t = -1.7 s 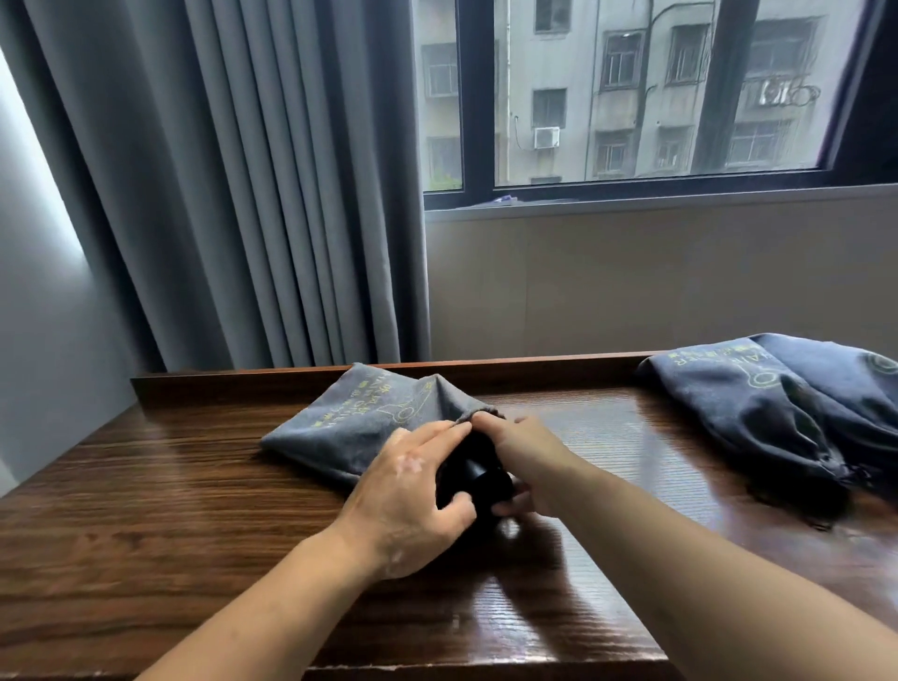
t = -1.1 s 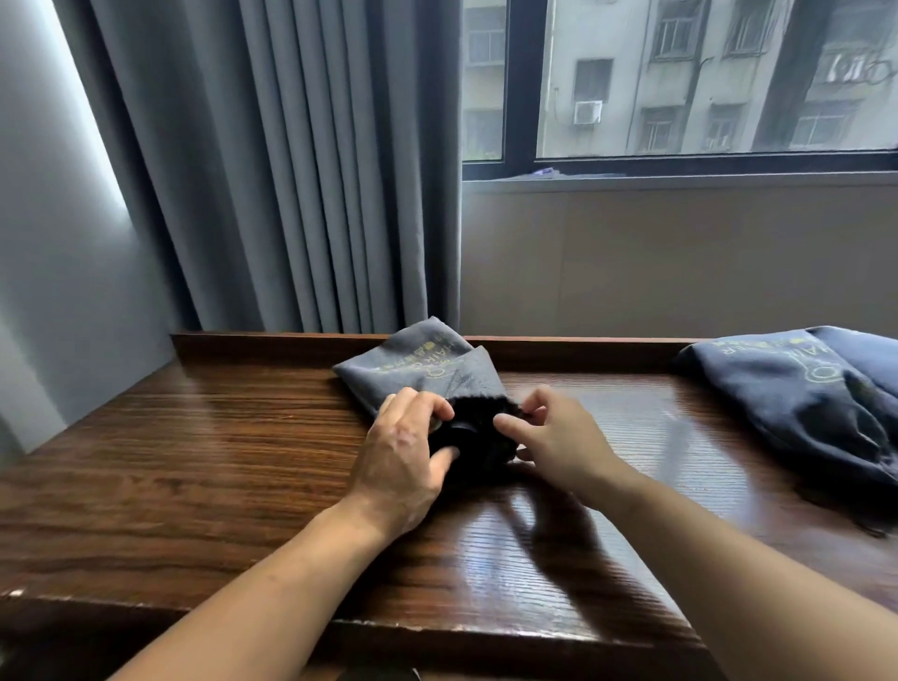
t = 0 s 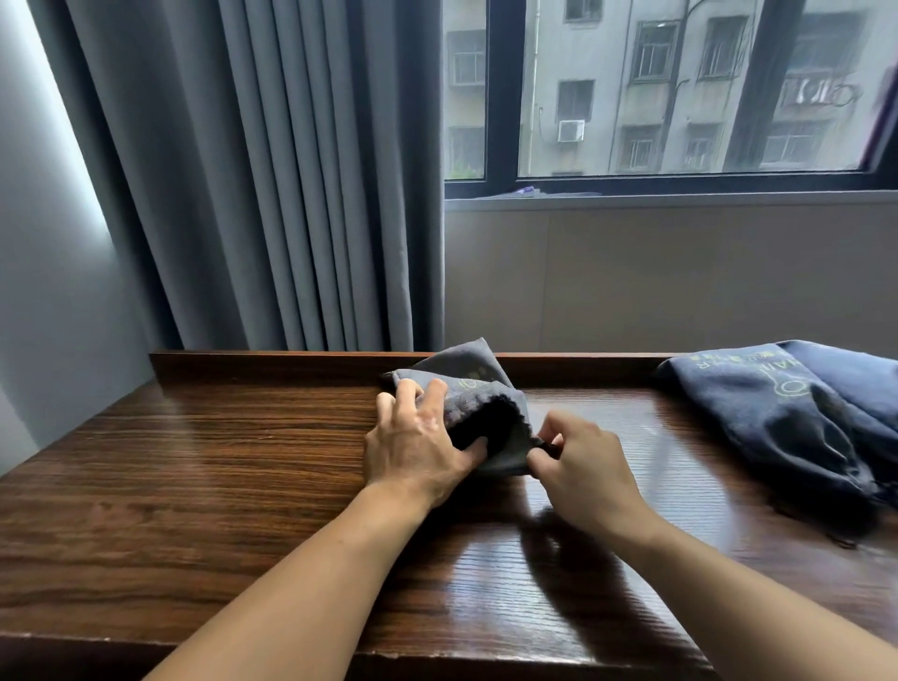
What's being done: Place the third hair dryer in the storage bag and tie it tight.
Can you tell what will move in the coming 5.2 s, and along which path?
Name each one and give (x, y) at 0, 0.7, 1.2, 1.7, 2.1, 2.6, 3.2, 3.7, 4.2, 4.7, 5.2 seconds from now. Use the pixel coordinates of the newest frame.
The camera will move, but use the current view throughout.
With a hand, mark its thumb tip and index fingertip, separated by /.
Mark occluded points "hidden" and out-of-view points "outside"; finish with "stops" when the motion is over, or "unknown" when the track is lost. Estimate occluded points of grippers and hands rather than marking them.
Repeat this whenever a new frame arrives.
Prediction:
gray drawstring storage bag: (470, 397) (474, 395) (470, 414) (471, 411) (463, 423) (467, 429) (463, 430) (465, 411) (466, 410) (462, 416) (465, 419)
left hand: (492, 436)/(443, 394) (486, 443)/(455, 392) (463, 470)/(449, 401) (436, 461)/(445, 419) (397, 499)/(389, 512) (326, 502)/(332, 509) (381, 499)/(386, 466) (457, 475)/(464, 467) (459, 465)/(460, 463) (466, 489)/(436, 472) (453, 484)/(448, 489)
right hand: (539, 452)/(545, 455) (542, 428)/(520, 416) (538, 461)/(505, 448) (541, 475)/(516, 432) (542, 492)/(566, 503) (595, 501)/(596, 497) (546, 514)/(531, 469) (464, 499)/(477, 445) (471, 482)/(500, 456) (481, 482)/(525, 467) (484, 499)/(515, 487)

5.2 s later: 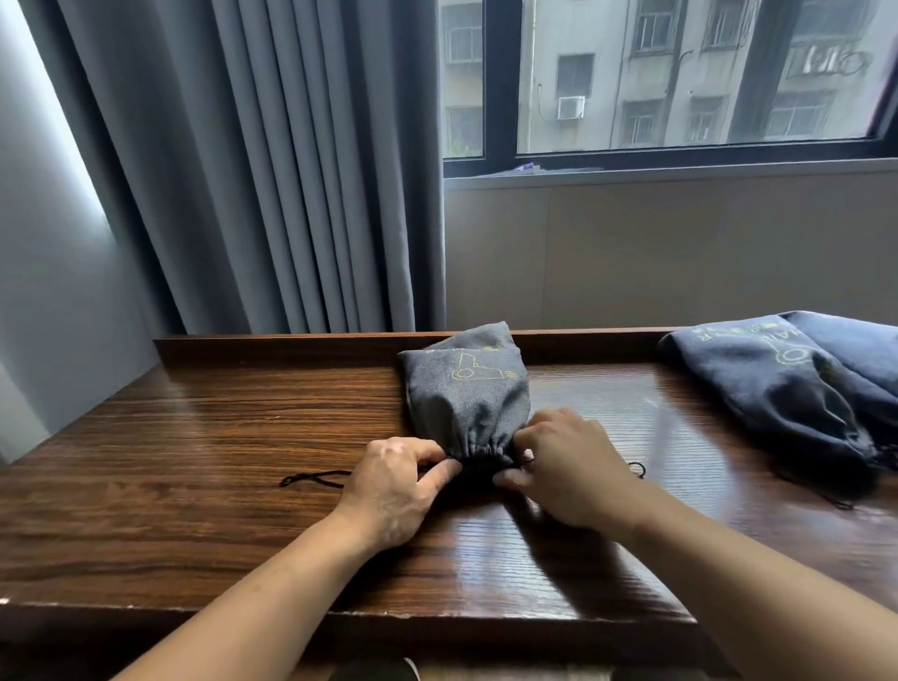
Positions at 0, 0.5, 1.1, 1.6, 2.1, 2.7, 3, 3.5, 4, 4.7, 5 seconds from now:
gray drawstring storage bag: (469, 393) (470, 394) (468, 392) (472, 379) (474, 391) (471, 398) (475, 399) (469, 402) (464, 390) (468, 403) (469, 413)
left hand: (458, 456)/(453, 462) (439, 445)/(425, 465) (445, 485)/(432, 500) (477, 443)/(510, 430) (468, 445)/(466, 457) (415, 378)/(392, 418) (376, 440)/(341, 472) (471, 510)/(443, 532) (494, 461)/(516, 433) (492, 477)/(487, 488) (438, 484)/(433, 504)
right hand: (489, 470)/(519, 459) (519, 439)/(548, 471) (539, 406)/(560, 412) (466, 441)/(514, 448) (500, 452)/(523, 470) (535, 391)/(558, 430) (570, 433)/(615, 465) (534, 406)/(562, 411) (469, 455)/(517, 458) (498, 481)/(508, 496) (546, 492)/(558, 502)

